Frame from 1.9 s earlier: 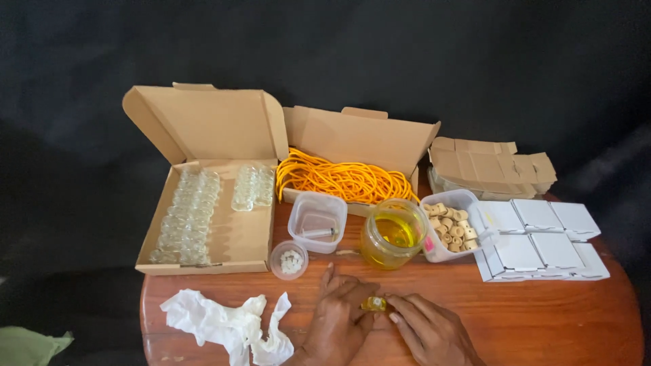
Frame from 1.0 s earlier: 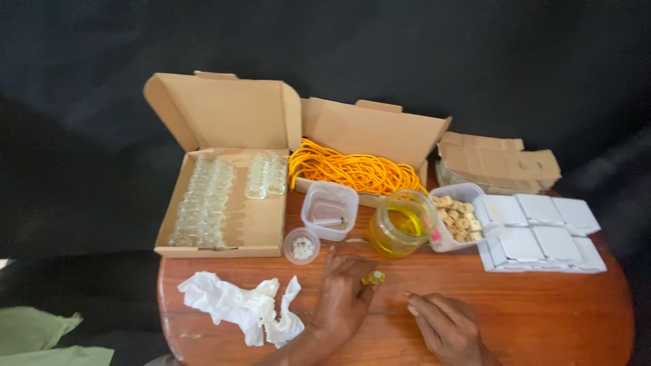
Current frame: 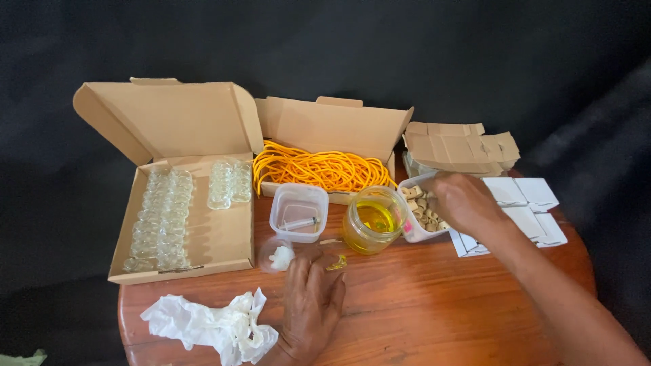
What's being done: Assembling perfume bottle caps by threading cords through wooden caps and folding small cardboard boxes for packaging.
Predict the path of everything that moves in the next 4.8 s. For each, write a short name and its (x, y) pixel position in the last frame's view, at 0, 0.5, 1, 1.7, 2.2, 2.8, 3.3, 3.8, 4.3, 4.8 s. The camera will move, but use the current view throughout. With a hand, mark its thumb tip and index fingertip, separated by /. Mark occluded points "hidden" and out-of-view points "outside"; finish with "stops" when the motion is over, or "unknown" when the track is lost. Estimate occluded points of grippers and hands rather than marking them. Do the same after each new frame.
wooden bottle cap: hidden (409, 257) (381, 301) hidden hidden hidden (360, 298) stops
single orange cord: hidden hidden hidden hidden hidden (360, 41) (395, 288) (400, 289) (386, 280) (381, 295)
left hand: (340, 276)/(338, 258) (345, 284)/(351, 276) (378, 323)/(373, 295) (370, 329)/(380, 309) (374, 313)/(373, 307) (365, 318)/(377, 302) (359, 308)/(364, 300) (369, 308)/(369, 304) (364, 310)/(367, 295) (366, 310)/(368, 292)
right hand: (431, 202)/(430, 202) (417, 263)/(405, 244) (384, 302)/(376, 288) (338, 174)/(361, 187) (283, 164)/(292, 161) (364, 38)/(361, 31) (422, 281)/(432, 287) (439, 297)/(416, 282) (405, 304)/(409, 307) (396, 291)/(384, 284)

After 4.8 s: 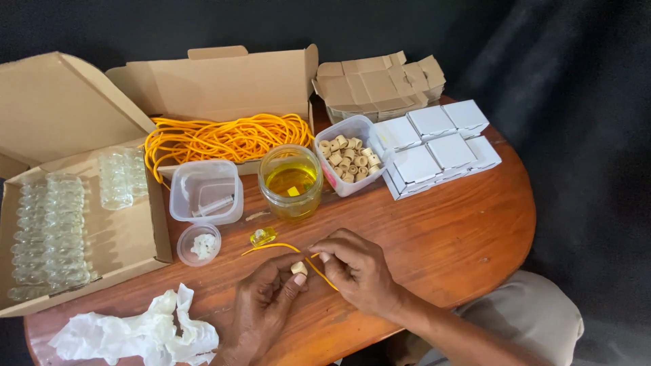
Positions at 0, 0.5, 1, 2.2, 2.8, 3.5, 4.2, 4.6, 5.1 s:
left hand: (302, 277)/(305, 257) (304, 278)/(306, 268) (305, 279)/(310, 262) (306, 278)/(301, 268) (303, 275)/(305, 269) (291, 270)/(306, 277) (294, 270)/(306, 266) stops
right hand: (324, 252)/(310, 248) (328, 256)/(329, 249) (316, 267)/(311, 262) (313, 268)/(304, 267) (314, 271)/(307, 269) (305, 281)/(303, 272) (314, 275)/(307, 263) stops

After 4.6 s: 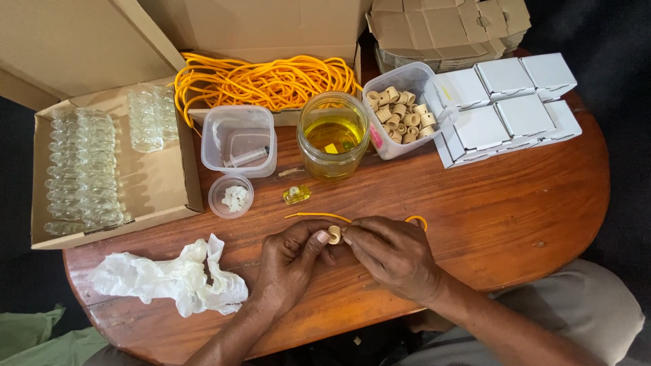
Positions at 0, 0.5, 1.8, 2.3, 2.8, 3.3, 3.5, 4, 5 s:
wooden bottle cap: (334, 235) (333, 233) (334, 234) (334, 234) (334, 234) (336, 235) (338, 238) (341, 235) (362, 241)
single orange cord: (341, 218) (340, 218) (341, 218) (340, 218) (340, 218) (338, 218) (338, 219) (327, 218) (376, 241)
left hand: (327, 230)/(340, 230) (328, 230)/(338, 227) (328, 230)/(341, 228) (328, 230)/(341, 229) (328, 229)/(341, 230) (331, 232)/(342, 232) (336, 237)/(339, 232) (331, 238)/(335, 228) (332, 250)/(330, 242)
right hand: (348, 235)/(344, 229) (351, 234)/(346, 229) (349, 237)/(344, 230) (351, 239)/(346, 229) (351, 238)/(346, 230) (349, 241)/(345, 227) (342, 245)/(341, 229) (348, 244)/(343, 223) (362, 248)/(359, 234)

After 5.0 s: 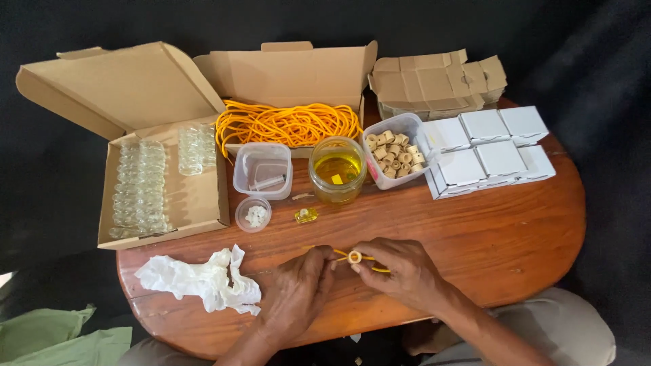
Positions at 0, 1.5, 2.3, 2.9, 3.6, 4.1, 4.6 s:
wooden bottle cap: (355, 257) (363, 263) (320, 257) (349, 265) (361, 254) (349, 248) (327, 242)
single orange cord: (367, 258) (379, 262) (357, 239) (411, 213) (383, 251) (370, 244) (353, 249)
left hand: (331, 264)/(330, 258) (356, 270)/(356, 244) (318, 260)/(321, 250) (351, 269)/(346, 261) (352, 277)/(349, 257) (357, 250)/(359, 239) (336, 247)/(328, 235)
right hand: (355, 263)/(353, 251) (367, 269)/(358, 259) (397, 229)/(386, 225) (360, 260)/(351, 256) (368, 260)/(358, 250) (366, 259)/(360, 225) (363, 277)/(349, 277)

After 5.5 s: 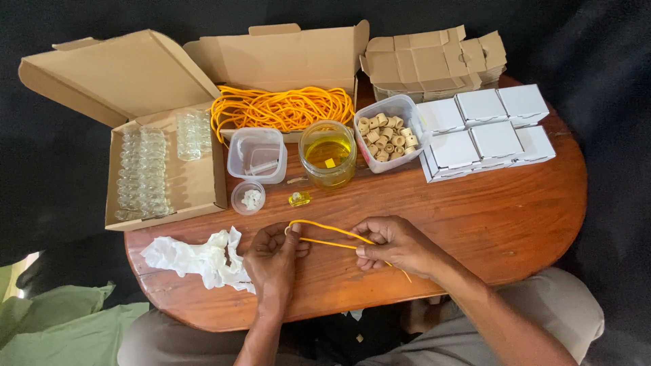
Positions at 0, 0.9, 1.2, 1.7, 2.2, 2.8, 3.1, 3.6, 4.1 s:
wooden bottle cap: (290, 231) (279, 233) (276, 233) (273, 231) (295, 232) stops
single orange cord: (332, 234) (325, 233) (325, 233) (327, 233) (357, 244) (361, 238) (359, 239) stops
left hand: (294, 223)/(292, 228) (285, 227)/(282, 235) (281, 225)/(282, 236) (278, 224)/(275, 236) (344, 253)/(358, 228) (355, 245)/(358, 243) (354, 244)/(354, 241) (349, 242)/(351, 240) (361, 244)/(357, 238)
right hand: (357, 251)/(350, 242) (369, 239)/(366, 248) (368, 238)/(362, 238) (369, 237)/(362, 236) (363, 246)/(365, 244) (360, 241)/(363, 238) (364, 241)/(360, 234) (367, 239)/(360, 232) (363, 243)/(358, 240)

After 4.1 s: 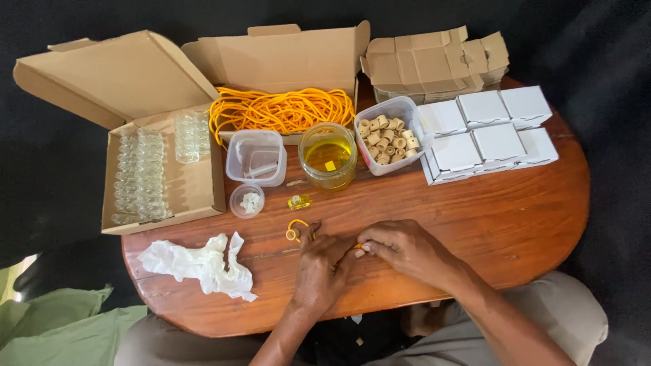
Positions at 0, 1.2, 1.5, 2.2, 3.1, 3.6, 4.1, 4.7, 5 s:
single orange cord: (358, 246) (303, 224) (300, 222) (301, 223) (299, 222) stops
left hand: (363, 249)/(359, 243) (357, 256)/(355, 259) (356, 257)/(355, 257) (355, 256)/(356, 256) (355, 256)/(355, 257) (355, 257)/(354, 258) (353, 253)/(355, 254) (349, 252)/(352, 256) (348, 250)/(348, 254)
right hand: (364, 247)/(359, 244) (391, 161)/(399, 155) (379, 151)/(394, 155) (389, 160)/(402, 154) (388, 126)/(390, 117) (384, 160)/(392, 169) (384, 164)/(390, 160) (382, 147)/(373, 144) (370, 227)/(366, 217)

